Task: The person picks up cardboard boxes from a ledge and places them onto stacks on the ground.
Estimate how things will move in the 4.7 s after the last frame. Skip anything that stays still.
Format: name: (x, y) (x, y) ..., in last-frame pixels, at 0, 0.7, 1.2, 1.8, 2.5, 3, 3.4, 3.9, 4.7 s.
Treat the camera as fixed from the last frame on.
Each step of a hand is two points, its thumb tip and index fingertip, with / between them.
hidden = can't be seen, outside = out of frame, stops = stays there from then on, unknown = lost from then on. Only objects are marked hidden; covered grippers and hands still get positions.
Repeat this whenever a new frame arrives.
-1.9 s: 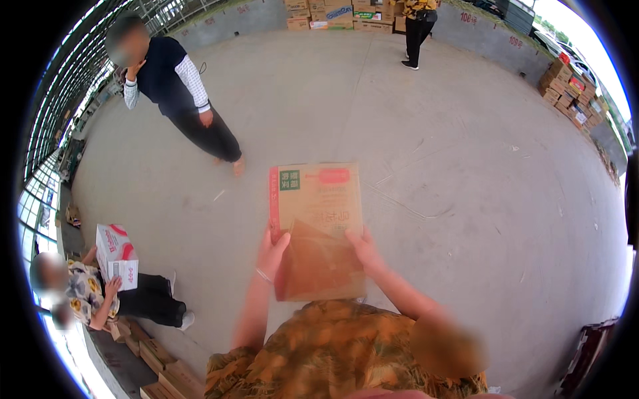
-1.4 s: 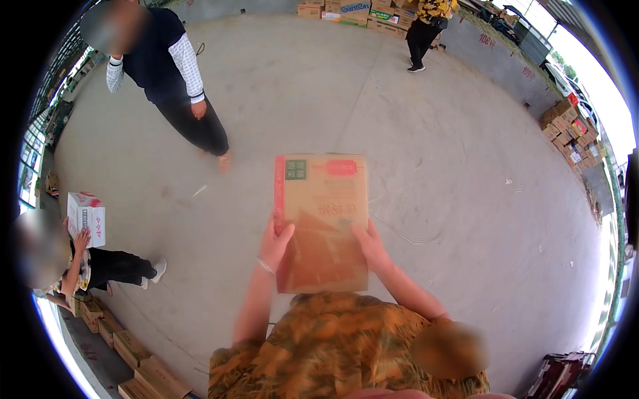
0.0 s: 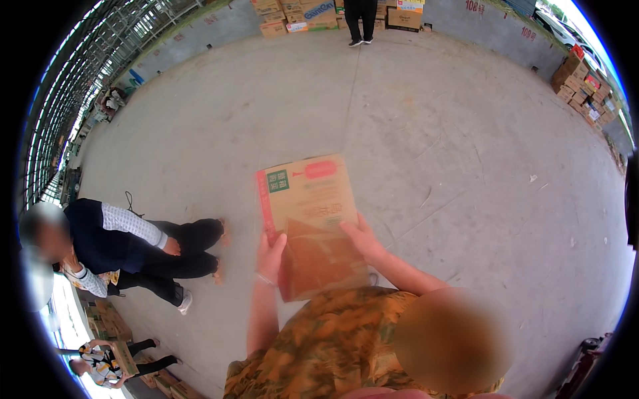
brown cardboard tea box with red stripe: (312, 226) (313, 132) (312, 122) (355, 76) (374, 61) (355, 46) (342, 34) (329, 24) (340, 21)
right hand: (342, 222)/(343, 211) (339, 126)/(344, 121) (335, 116)/(339, 113) (380, 76)/(380, 75) (396, 60)/(396, 61) (374, 42)/(374, 45) (359, 28)/(358, 32) (344, 18)/(341, 22) (353, 17)/(349, 19)

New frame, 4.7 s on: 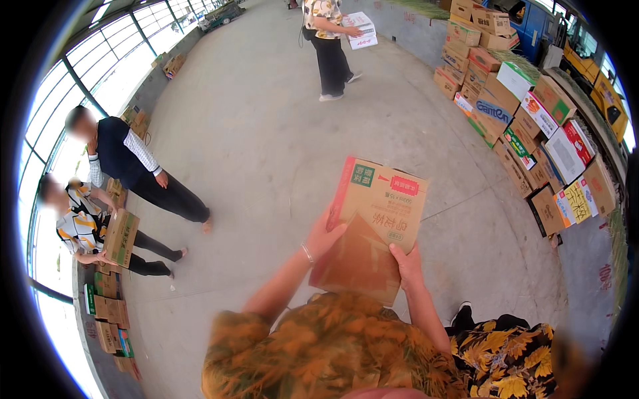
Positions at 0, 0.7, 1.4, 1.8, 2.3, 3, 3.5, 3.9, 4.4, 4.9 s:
brown cardboard tea box with red stripe: (371, 227) (360, 212) (362, 222) (387, 235) (451, 235) (451, 174) (446, 143) (457, 122) (452, 95) (436, 81)
left hand: (344, 227)/(337, 203) (332, 212)/(329, 190) (337, 213)/(340, 192) (363, 219)/(368, 194) (434, 223)/(431, 200) (433, 168)/(422, 155) (429, 142)/(412, 134) (446, 120)/(431, 112) (438, 95)/(427, 89) (424, 79)/(413, 76)
right hand: (393, 245)/(399, 231) (377, 237)/(389, 224) (372, 246)/(389, 240) (396, 262)/(416, 254) (464, 256)/(472, 246) (469, 186)/(472, 179) (466, 150)/(465, 144) (473, 127)/(469, 122) (467, 96)/(464, 93) unknown

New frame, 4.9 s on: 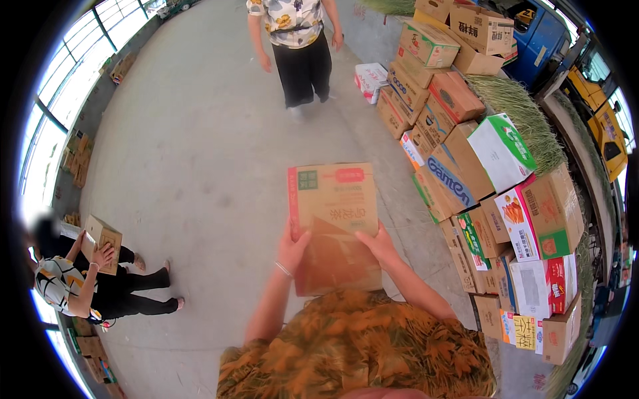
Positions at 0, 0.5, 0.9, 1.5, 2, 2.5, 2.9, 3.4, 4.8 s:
brown cardboard tea box with red stripe: (334, 227) (320, 183) (346, 143) (375, 115) (413, 104) (451, 90) (462, 85) (459, 83) (455, 77)
left hand: (308, 233)/(296, 214) (302, 178)/(289, 164) (342, 125)/(332, 116) (362, 94)/(356, 87) (399, 82)/(392, 79) (442, 79)/(433, 72) (457, 81)/(447, 73) (457, 77)/(444, 69) (366, 153)/(358, 155)

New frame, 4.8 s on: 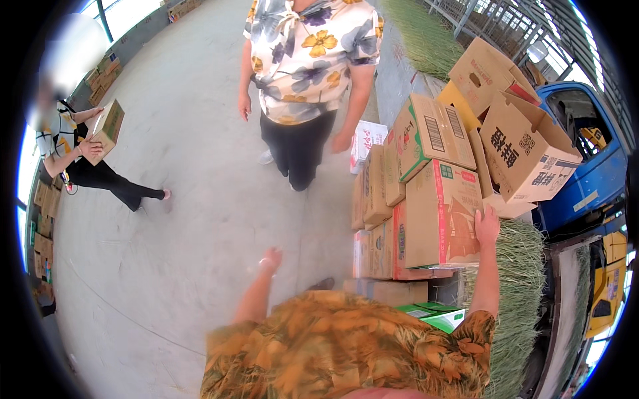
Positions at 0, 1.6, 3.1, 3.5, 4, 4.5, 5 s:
left hand: (279, 254)/(273, 249) (241, 304)/(238, 299) (286, 292)/(284, 294) (257, 299)/(253, 300) (298, 338)/(297, 338) (270, 350)/(267, 348) (262, 363)/(260, 362)
right hand: (479, 212)/(488, 206) (298, 249)/(301, 252) (288, 205)/(288, 205) (254, 209)/(254, 209) (296, 245)/(299, 242) (256, 297)/(257, 296) (248, 268)/(249, 264)

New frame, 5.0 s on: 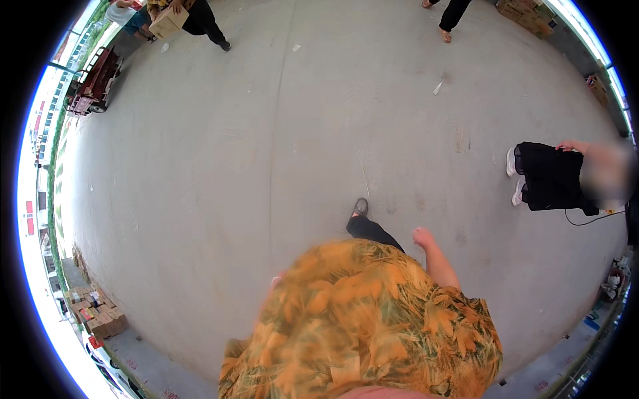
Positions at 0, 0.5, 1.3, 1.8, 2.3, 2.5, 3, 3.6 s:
left hand: (292, 271)/(290, 267) (296, 230)/(295, 226) (267, 104)/(267, 106) (270, 81)/(270, 84) (259, 32)/(260, 37) (268, 24)/(269, 28) (266, 15)/(266, 19) (252, 4)/(252, 7)
right hand: (411, 235)/(413, 234) (384, 188)/(384, 190) (370, 95)/(372, 101) (340, 26)/(341, 31) (332, 13)/(333, 17) (329, 10)/(330, 14) outside outside

